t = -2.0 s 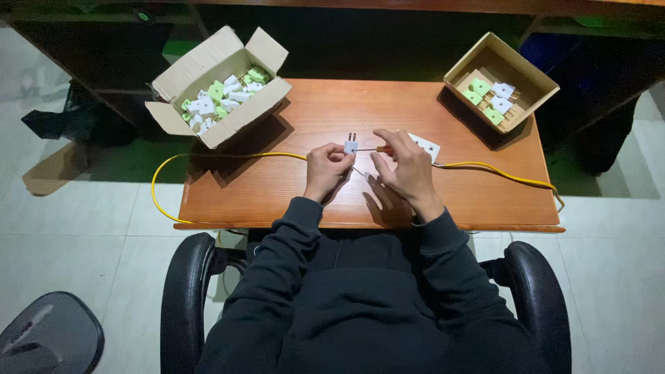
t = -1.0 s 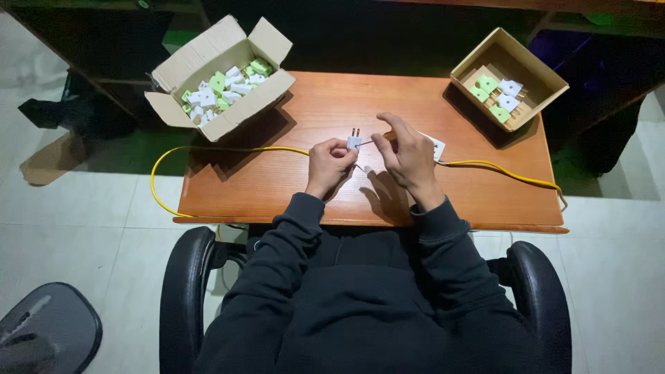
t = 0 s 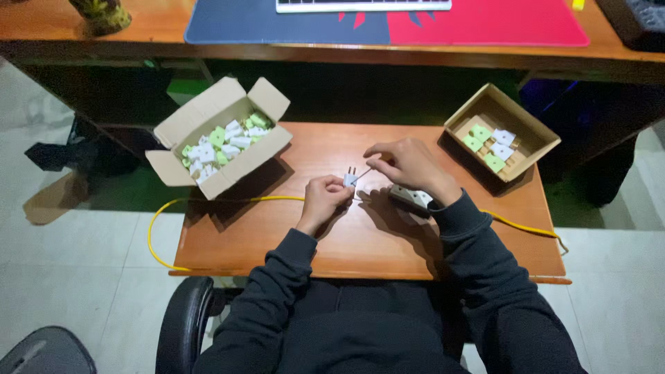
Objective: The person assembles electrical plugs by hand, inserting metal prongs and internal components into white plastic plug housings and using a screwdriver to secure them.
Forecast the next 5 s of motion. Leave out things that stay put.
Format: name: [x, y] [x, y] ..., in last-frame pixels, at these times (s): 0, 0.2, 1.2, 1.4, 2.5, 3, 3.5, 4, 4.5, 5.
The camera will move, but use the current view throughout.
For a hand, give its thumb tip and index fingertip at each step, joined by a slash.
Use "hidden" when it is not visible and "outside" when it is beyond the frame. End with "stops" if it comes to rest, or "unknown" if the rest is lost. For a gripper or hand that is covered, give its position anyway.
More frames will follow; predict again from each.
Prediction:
yellow-handled screwdriver: [378, 164] [378, 161] [379, 183] [381, 186] [379, 187] [379, 191] [383, 191] [373, 186] [368, 179] [366, 175]
right hand: [370, 162]/[366, 158] [372, 159]/[366, 154] [376, 177]/[372, 160] [381, 180]/[377, 162] [378, 185]/[377, 166] [380, 187]/[374, 169] [387, 191]/[382, 179] [367, 200]/[373, 194] [350, 201]/[351, 180] [348, 202]/[351, 180]

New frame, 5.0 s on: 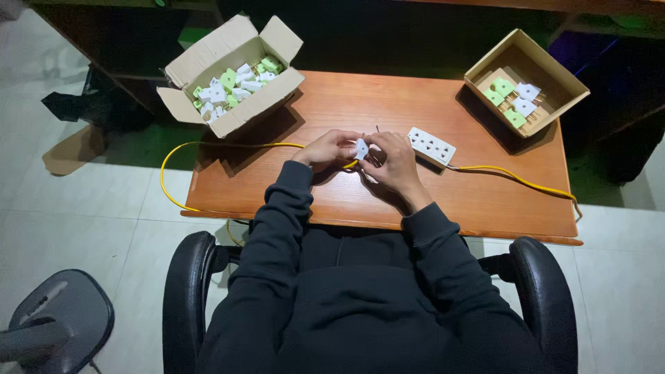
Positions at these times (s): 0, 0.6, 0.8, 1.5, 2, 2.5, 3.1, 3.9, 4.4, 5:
yellow-handled screwdriver: [379, 135] [378, 132] [378, 132] [384, 148] hidden hidden hidden hidden hidden [402, 143]
metal plug prong: hidden hidden hidden [358, 132] hidden hidden hidden hidden [350, 129] [344, 134]
left hand: [361, 150]/[372, 137] [366, 149]/[372, 133] [363, 147]/[370, 133] [348, 141]/[352, 125] [347, 140]/[353, 131] [349, 137]/[349, 123] [356, 145]/[354, 134] [354, 146]/[348, 131] stops
right hand: [359, 163]/[363, 140] [362, 159]/[366, 139] [362, 160]/[365, 139] [376, 157]/[378, 139] [367, 141]/[360, 125] [364, 136]/[362, 134] [358, 148]/[351, 128] [361, 141]/[359, 129] [371, 139]/[366, 124] [409, 148]/[408, 140]

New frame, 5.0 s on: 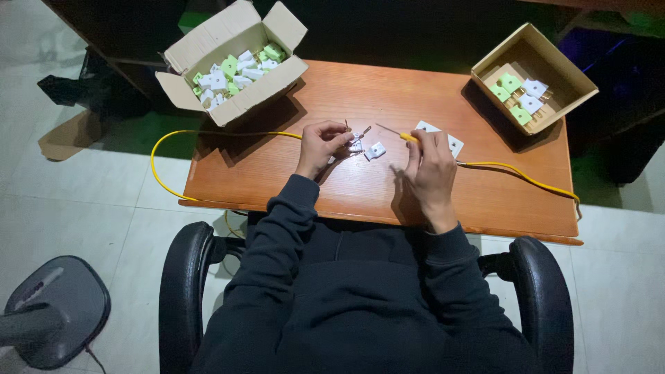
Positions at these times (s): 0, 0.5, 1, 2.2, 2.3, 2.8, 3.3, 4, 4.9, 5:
yellow-handled screwdriver: [405, 136] [380, 139] [385, 139] [379, 142] [380, 142] [383, 136] [383, 136] [384, 133] [395, 100] [367, 112]
left hand: [354, 133]/[348, 125] [352, 132]/[348, 124] [342, 127]/[346, 127] [346, 130]/[349, 133] [346, 130]/[347, 133] [348, 134]/[349, 135] stops
right hand: [413, 141]/[412, 133] [385, 142]/[386, 136] [392, 141]/[393, 136] [382, 138]/[378, 136] [382, 138]/[380, 136] [382, 140]/[381, 116] [384, 142]/[379, 119] [385, 138]/[377, 118] [384, 107]/[381, 106] [355, 121]/[359, 118]

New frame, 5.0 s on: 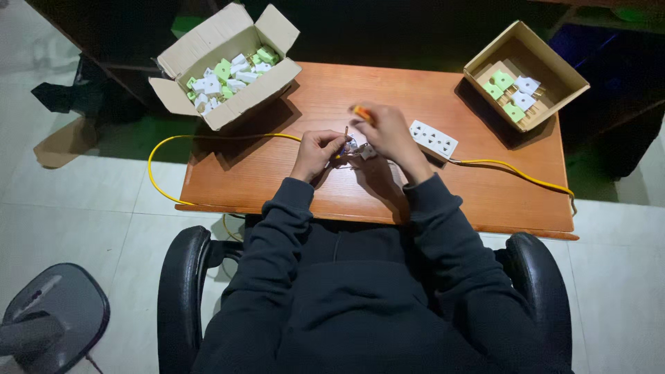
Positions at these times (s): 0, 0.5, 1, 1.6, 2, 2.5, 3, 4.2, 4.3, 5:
yellow-handled screwdriver: [363, 113] [377, 111] [375, 118] [347, 185] [321, 190] [329, 175] [365, 133] [388, 138] [386, 145] [365, 149]
yellow cable: [255, 135] [254, 135] [253, 135] [232, 136] [227, 137] [230, 137] [241, 135] [245, 132] stops
metal plug prong: [346, 132] hidden hidden [375, 131] stops
metal plug prong: hidden hidden hidden [308, 111] [277, 95] [301, 108] [331, 120] [337, 136] [336, 137] [347, 137]
left hand: [345, 137]/[349, 135] [350, 149]/[350, 130] [348, 140]/[347, 137] [301, 109]/[301, 113] [274, 103]/[284, 106] [295, 108]/[300, 116] [333, 130]/[330, 121] [344, 141]/[338, 130] [344, 140]/[339, 128] [346, 146]/[345, 134]
right hand: [350, 122]/[354, 119] [372, 124]/[369, 117] [379, 124]/[373, 120] [349, 192]/[338, 178] [317, 197]/[309, 184] [323, 177]/[324, 174] [362, 134]/[365, 136] [375, 135]/[384, 131] [373, 141]/[381, 138] [351, 146]/[364, 148]

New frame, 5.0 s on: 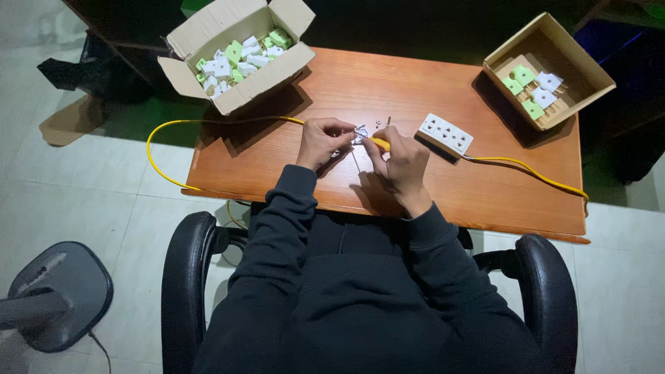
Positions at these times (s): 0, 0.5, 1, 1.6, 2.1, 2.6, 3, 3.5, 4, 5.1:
yellow-handled screwdriver: [378, 142] [381, 135] [381, 132] [386, 129] hidden hidden hidden hidden hidden hidden
left hand: [358, 138]/[357, 126] [353, 133]/[354, 120] [355, 135]/[355, 121] [355, 140]/[357, 127] [359, 140]/[355, 125] [357, 141]/[355, 118] [351, 137]/[352, 111] [352, 135]/[349, 108] [351, 135]/[346, 114] [348, 131]/[339, 115]
right hand: [364, 139]/[376, 141] [373, 139]/[376, 125] [385, 135]/[373, 121] [380, 130]/[376, 106] [364, 131]/[362, 133] [391, 125]/[389, 125] [370, 135]/[366, 124] [356, 134]/[354, 133] [361, 137]/[359, 138] [355, 134]/[357, 136]

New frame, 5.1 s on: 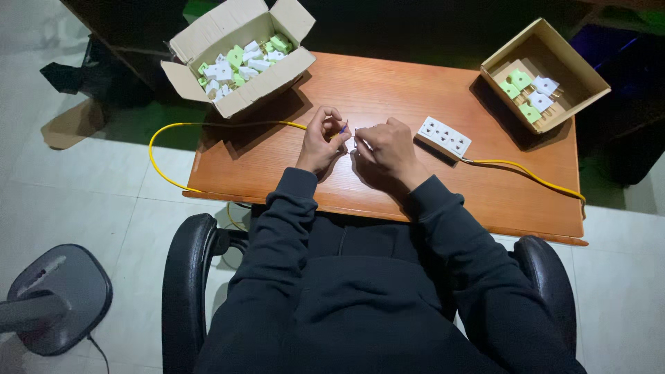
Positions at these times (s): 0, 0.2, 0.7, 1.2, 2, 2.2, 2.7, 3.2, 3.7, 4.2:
left hand: [349, 133]/[340, 118] [350, 133]/[340, 118] [349, 135]/[339, 118] [349, 133]/[338, 117] [347, 136]/[340, 122] [349, 135]/[341, 123] [352, 133]/[353, 131] stops

